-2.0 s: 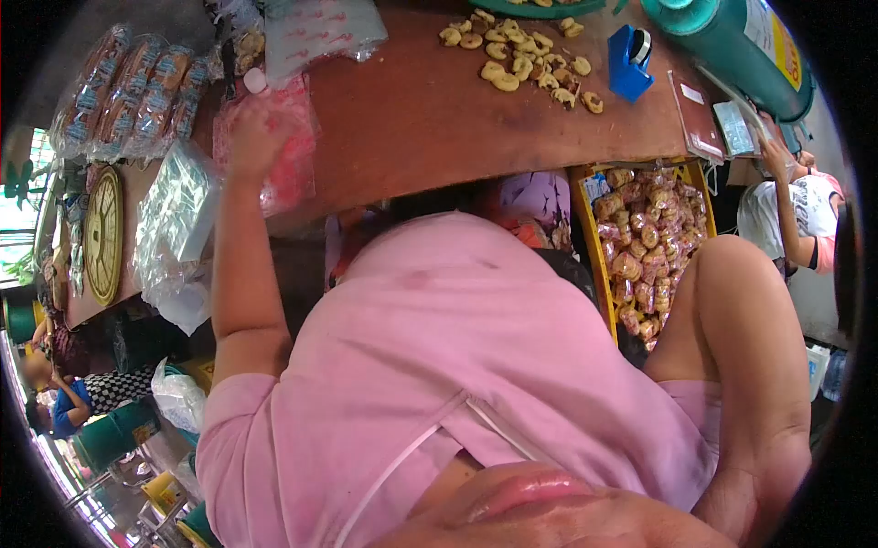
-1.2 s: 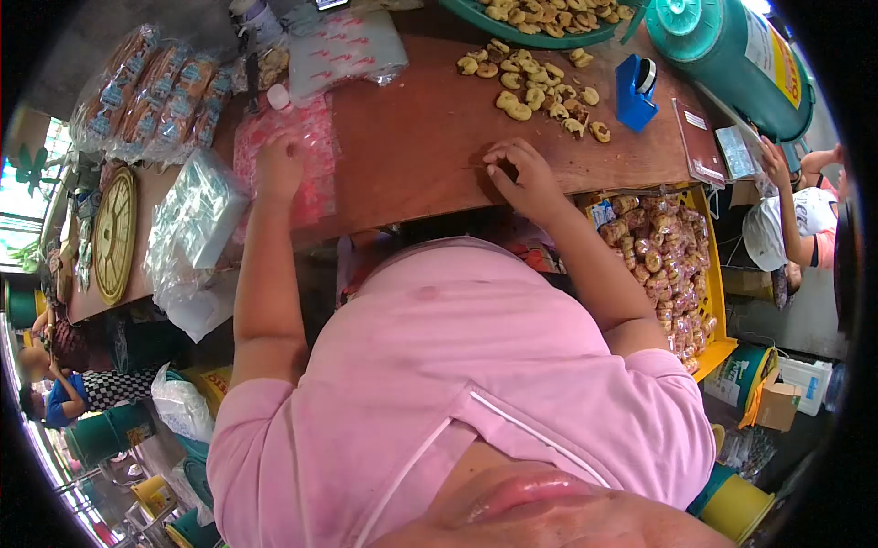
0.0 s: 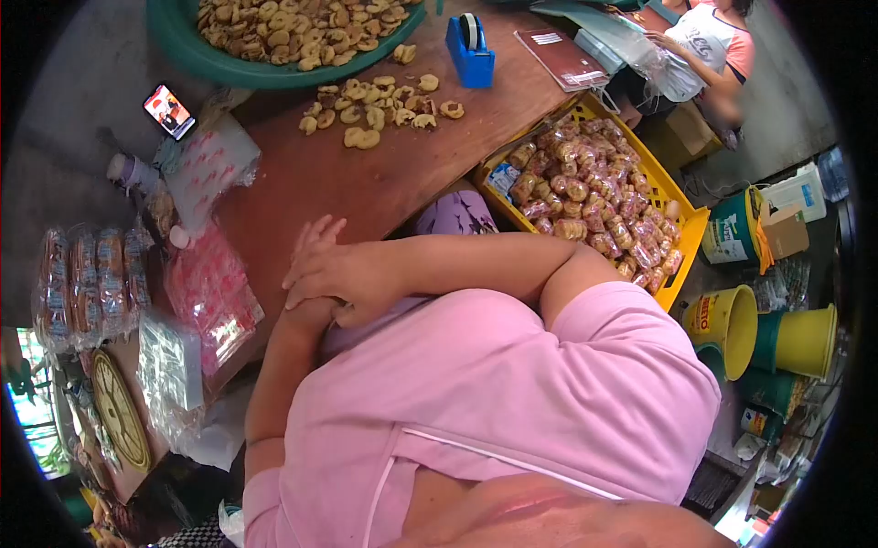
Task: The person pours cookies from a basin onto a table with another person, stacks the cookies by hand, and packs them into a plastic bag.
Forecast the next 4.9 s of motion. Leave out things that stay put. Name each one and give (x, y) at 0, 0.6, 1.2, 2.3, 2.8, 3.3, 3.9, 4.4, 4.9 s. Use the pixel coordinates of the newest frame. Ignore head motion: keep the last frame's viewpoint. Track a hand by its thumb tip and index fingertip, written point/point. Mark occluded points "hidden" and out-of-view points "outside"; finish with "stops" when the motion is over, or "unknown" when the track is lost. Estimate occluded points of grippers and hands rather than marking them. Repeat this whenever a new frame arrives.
left hand: (356, 268)/(350, 229) (350, 277)/(354, 235) outside (314, 256)/(320, 224) (311, 255)/(320, 230) (277, 216)/(266, 201) (264, 220)/(253, 210) (271, 216)/(258, 208) (258, 228)/(255, 224)
right hand: (339, 308)/(294, 312) (400, 237)/(358, 222) (514, 259)/(506, 245) (494, 283)/(498, 288) (483, 261)/(487, 267) (477, 245)/(479, 243) (499, 215)/(490, 204) stops

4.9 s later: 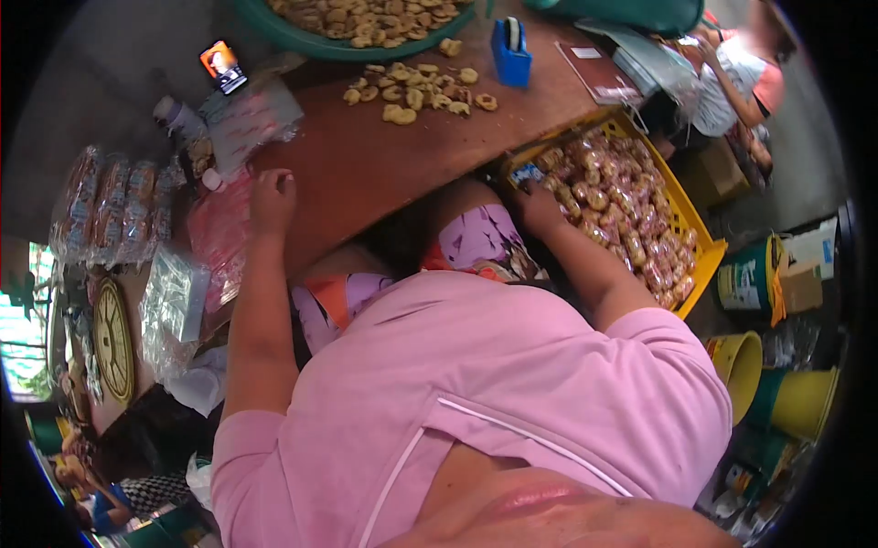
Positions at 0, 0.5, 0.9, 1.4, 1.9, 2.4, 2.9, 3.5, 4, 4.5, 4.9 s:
green plastic basin of cookies: (357, 25) (357, 25) (357, 25) (357, 25) outside outside (337, 18) outside (370, 3) (372, 10) (369, 1)
left hand: (289, 180)/(286, 176) (291, 178)/(289, 175) (293, 181)/(290, 177) (280, 43)/(262, 55) (275, 23)/(265, 27) (256, 54)/(243, 56) (251, 52)/(235, 57) (266, 30)/(248, 26) (260, 39)/(245, 42) (265, 39)/(250, 40) (268, 36)/(254, 42)
right hand: (523, 206)/(517, 197) (523, 201)/(516, 192) (526, 195)/(518, 183) (521, 180)/(520, 170) (438, 79)/(445, 52) (416, 56)/(442, 27) (434, 59)/(447, 42) (447, 30)/(469, 26) (454, 40)/(468, 34) (456, 41)/(473, 32) (453, 30)/(475, 15)

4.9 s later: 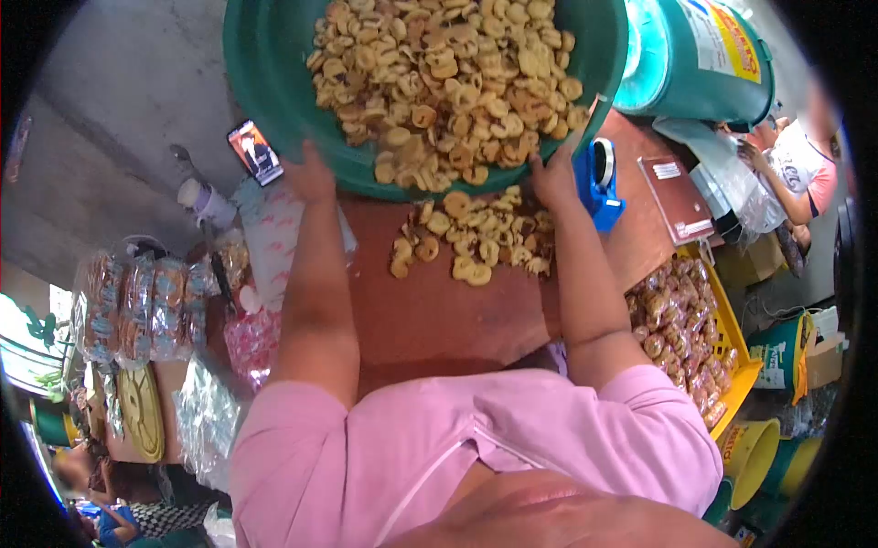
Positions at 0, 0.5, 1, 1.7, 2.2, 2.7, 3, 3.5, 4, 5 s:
green plastic basin of cookies: (428, 79) (431, 92) (424, 104) (425, 99) (425, 95) (426, 90) (425, 91) (423, 90) stops
left hand: (309, 135)/(293, 136) (334, 137)/(312, 142) (332, 146)/(307, 146) (331, 143)/(312, 136) (331, 146)/(303, 142) (331, 147)/(303, 145) (332, 147)/(303, 144) stops
right hand: (534, 147)/(561, 127) (535, 148)/(564, 130) (558, 148)/(583, 133) (580, 102)/(605, 94) (579, 110)/(600, 99) (592, 116)/(604, 106) (597, 111)/(609, 100) (593, 100)/(594, 89) (622, 110)/(615, 88) (599, 100)/(604, 90)

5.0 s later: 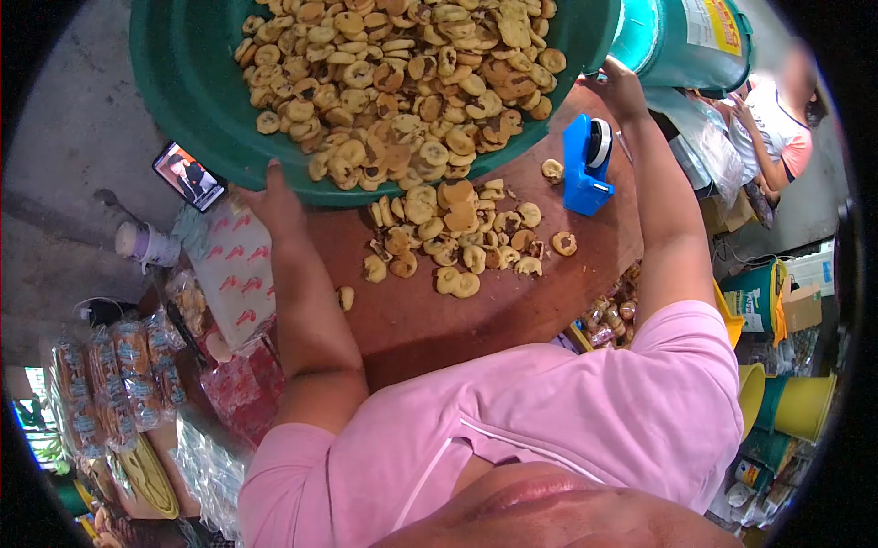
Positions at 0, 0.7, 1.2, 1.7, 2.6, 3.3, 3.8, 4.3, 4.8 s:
green plastic basin of cookies: (373, 82) (372, 85) (375, 79) (375, 82) (374, 87) (377, 99) (376, 95) (374, 90) (379, 83)
right hand: (579, 74)/(585, 62) (580, 89)/(578, 61) (570, 82)/(581, 71) (575, 87)/(572, 68) (570, 88)/(577, 69) (575, 84)/(576, 69) (564, 61)/(565, 50) (581, 73)/(558, 59) (579, 77)/(556, 59)

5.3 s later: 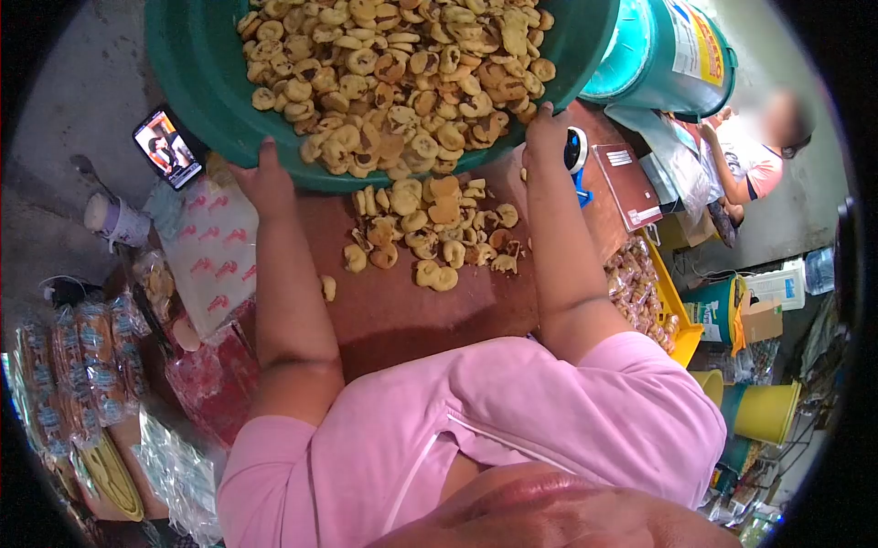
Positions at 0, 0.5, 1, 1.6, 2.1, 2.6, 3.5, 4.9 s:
green plastic basin of cookies: (381, 75) (382, 72) (382, 73) (382, 53) (382, 52) (375, 51) (371, 64) (401, 38)
right hand: (545, 102)/(548, 100) (556, 108)/(537, 94) (557, 108)/(531, 93) (555, 103)/(533, 84) (541, 97)/(528, 86) (549, 113)/(531, 103) (538, 111)/(519, 105) (591, 121)/(591, 108)

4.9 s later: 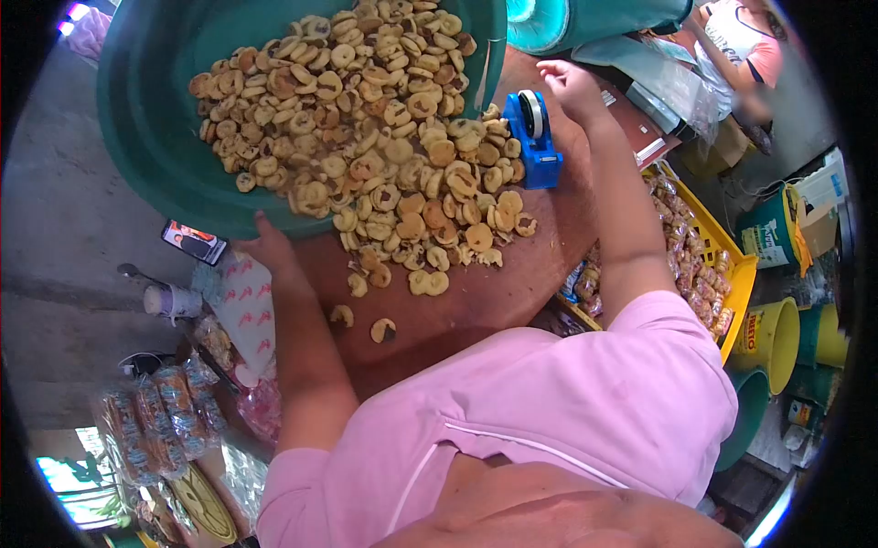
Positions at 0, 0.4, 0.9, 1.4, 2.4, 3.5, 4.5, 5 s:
green plastic basin of cookies: (302, 104) (302, 110) (297, 114) (298, 96) (368, 181) stops
left hand: (258, 210)/(237, 215) (261, 216)/(236, 225) (260, 210)/(238, 218) (259, 204)/(242, 211) (256, 446)/(268, 443) (484, 547)/(507, 538) (343, 333)/(336, 322) (368, 336)/(358, 316)
right hand: (542, 77)/(538, 64) (542, 96)/(536, 89) (504, 229)/(505, 205) (501, 232)/(503, 215) (503, 224)/(509, 208) (527, 227)/(530, 219) (453, 313)/(451, 294) (375, 388)/(344, 383)

